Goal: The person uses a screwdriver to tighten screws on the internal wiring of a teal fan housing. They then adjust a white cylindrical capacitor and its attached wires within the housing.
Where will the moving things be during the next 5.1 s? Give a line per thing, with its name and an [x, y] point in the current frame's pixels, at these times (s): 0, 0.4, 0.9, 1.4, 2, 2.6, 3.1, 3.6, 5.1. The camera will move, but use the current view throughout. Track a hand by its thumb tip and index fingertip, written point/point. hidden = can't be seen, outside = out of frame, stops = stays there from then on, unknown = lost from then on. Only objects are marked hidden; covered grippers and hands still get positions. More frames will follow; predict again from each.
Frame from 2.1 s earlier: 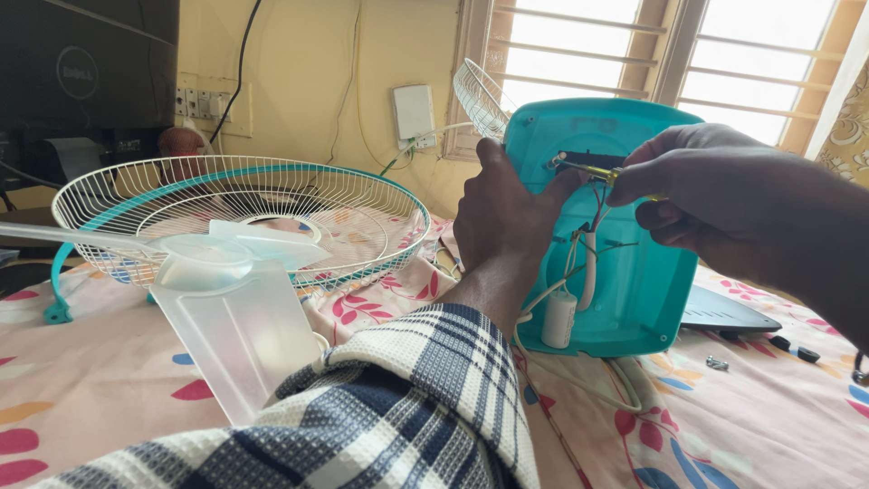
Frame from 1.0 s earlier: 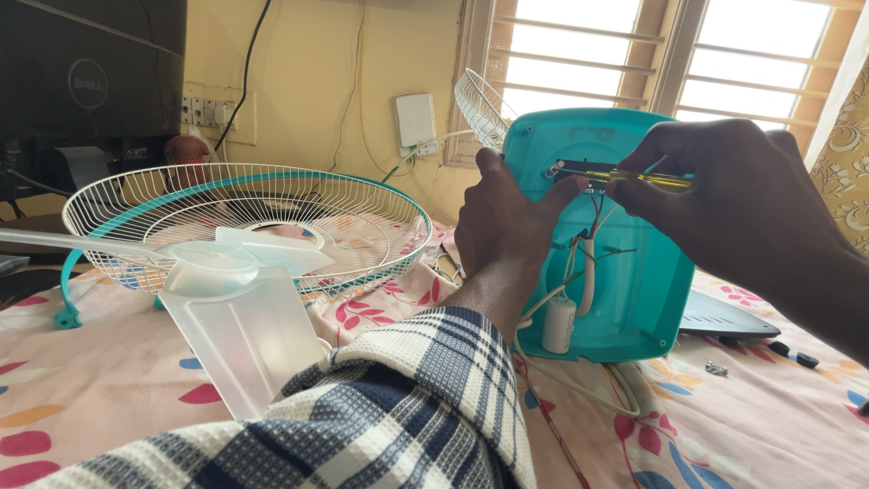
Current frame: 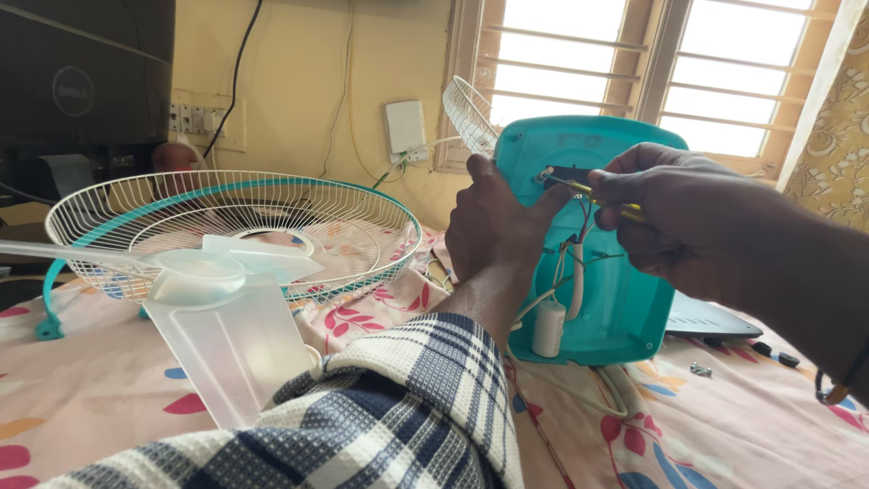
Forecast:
yellow-handled screwdriver: [607, 200] [604, 189] [602, 176] [590, 183] [597, 204] [615, 176] [619, 169] [593, 162] [605, 183]
right hand: [598, 172]/[602, 181] [595, 205]/[614, 206] [594, 186]/[600, 187] [584, 175]/[587, 208] [593, 187]/[603, 204] [614, 196]/[629, 176] [604, 192]/[612, 164] [589, 188]/[602, 188] [601, 206]/[590, 185]

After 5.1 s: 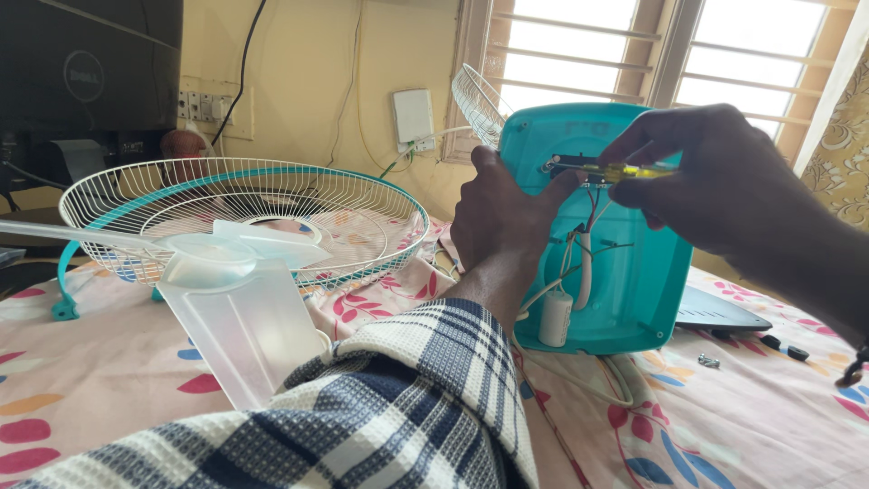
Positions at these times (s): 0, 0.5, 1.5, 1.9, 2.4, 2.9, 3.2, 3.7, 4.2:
yellow-handled screwdriver: [619, 171] [613, 170] [593, 177] [609, 181] [585, 160] [616, 186] [612, 193] [616, 193] [590, 170]
right hand: [614, 194]/[604, 173] [586, 191]/[588, 179] [583, 184]/[595, 196] [596, 197]/[593, 170] [586, 181]/[583, 179] [597, 169]/[592, 181] [614, 176]/[588, 182] [599, 185]/[604, 185] [582, 186]/[600, 194]

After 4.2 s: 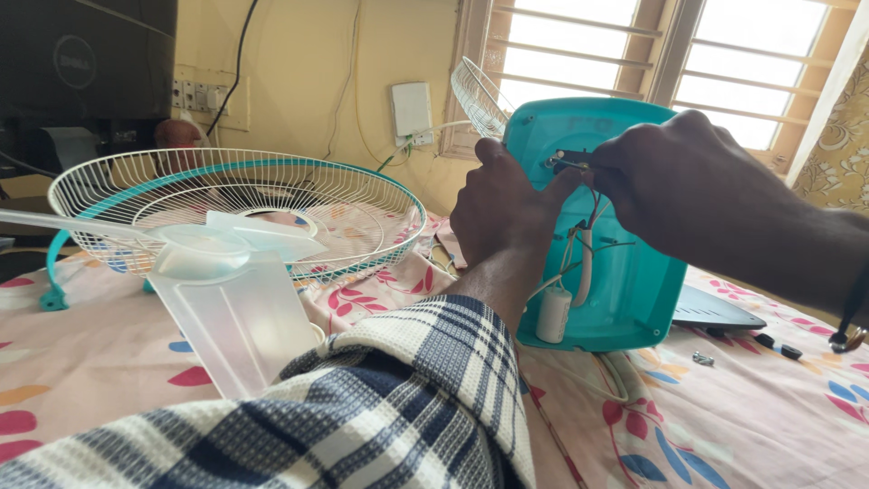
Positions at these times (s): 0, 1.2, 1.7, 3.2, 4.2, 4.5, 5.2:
yellow-handled screwdriver: [589, 167] [613, 193] [603, 184] [605, 195] [587, 166] [604, 172] [619, 198]
right hand: [582, 183]/[599, 191] [608, 210]/[586, 188] [583, 182]/[567, 170] [598, 165]/[574, 176] [584, 180]/[584, 187] [595, 156]/[581, 193] [594, 175]/[574, 168]

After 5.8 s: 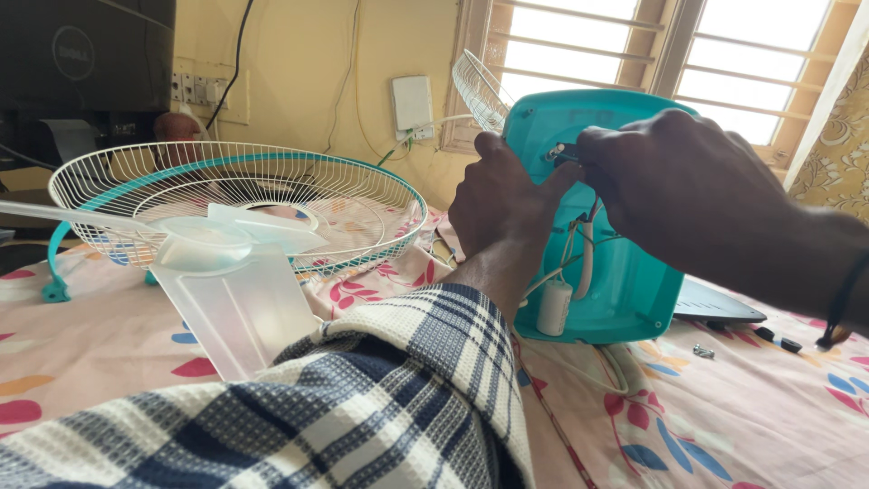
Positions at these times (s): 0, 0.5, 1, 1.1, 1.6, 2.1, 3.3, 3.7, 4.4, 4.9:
yellow-handled screwdriver: [581, 160] [581, 160] [604, 192] [605, 189] [608, 172] [605, 170] [592, 181] [614, 201] [595, 175] [578, 167]
left hand: [582, 173]/[497, 161] [582, 166]/[493, 170] [581, 178]/[495, 171] [581, 176]/[494, 169] [584, 172]/[497, 167] [573, 179]/[507, 176] [587, 175]/[512, 157] stops
right hand: [596, 181]/[583, 165] [579, 165]/[583, 177] [593, 166]/[568, 164] [606, 168]/[585, 168] [599, 190]/[597, 172] [583, 183]/[582, 168] [589, 169]/[586, 182] [607, 174]/[586, 171] [594, 188]/[592, 171] [577, 182]/[575, 175]

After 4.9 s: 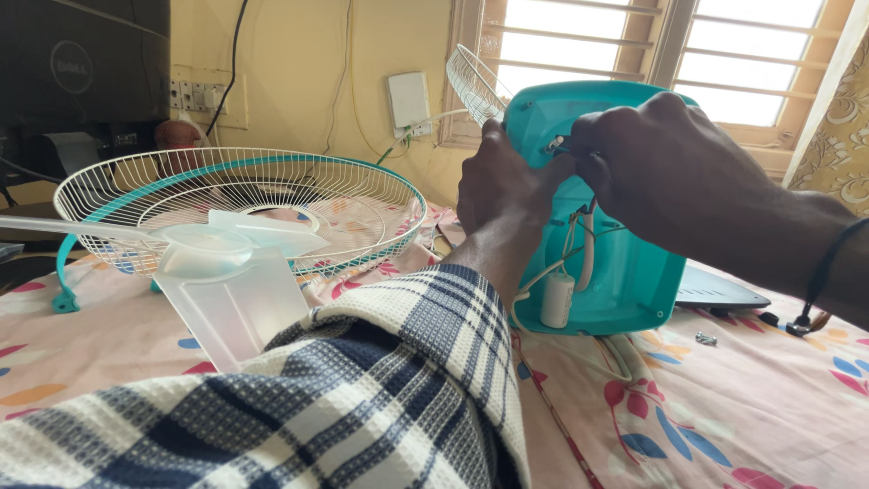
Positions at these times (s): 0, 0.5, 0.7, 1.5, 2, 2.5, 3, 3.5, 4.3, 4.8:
yellow-handled screwdriver: [573, 152] [586, 159] [589, 175] [626, 177] [600, 158] [610, 160] [574, 155] [583, 167] [623, 180] [630, 164]
right hand: [572, 167]/[571, 161] [583, 152]/[575, 172] [592, 156]/[572, 162] [603, 162]/[595, 160] [595, 167]/[587, 152] [594, 170]/[588, 159] [590, 162]/[557, 161] [575, 158]/[562, 167] [619, 155]/[591, 170] [642, 175]/[627, 164]

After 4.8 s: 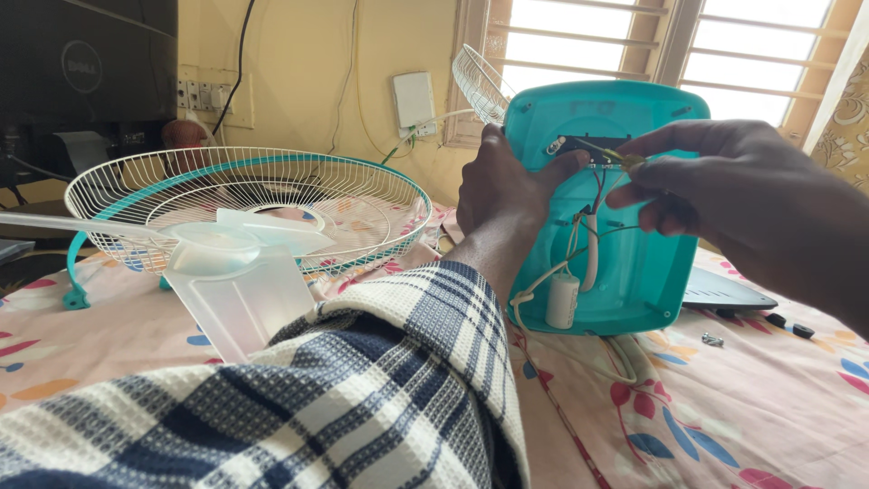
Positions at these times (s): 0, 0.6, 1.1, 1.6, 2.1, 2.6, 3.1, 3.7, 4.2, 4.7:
yellow-handled screwdriver: [630, 162] [619, 171] [617, 172] [612, 162] [604, 156] [577, 166] [601, 183] [799, 266] [762, 323] [710, 352]
left hand: [589, 161]/[515, 146] [578, 166]/[507, 154] [578, 164]/[506, 154] [576, 162]/[505, 150] [576, 162]/[509, 152] [580, 168]/[508, 159] [572, 163]/[508, 151] [572, 197]/[508, 181] [539, 229]/[498, 212] [583, 216]/[572, 195]
right hand: [642, 173]/[627, 162] [602, 178]/[593, 164] [596, 183]/[590, 164] [603, 174]/[594, 160] [596, 166]/[581, 159] [572, 157]/[557, 174] [611, 166]/[582, 185] [797, 236]/[764, 251] [753, 303]/[748, 307] [761, 326]/[755, 321]

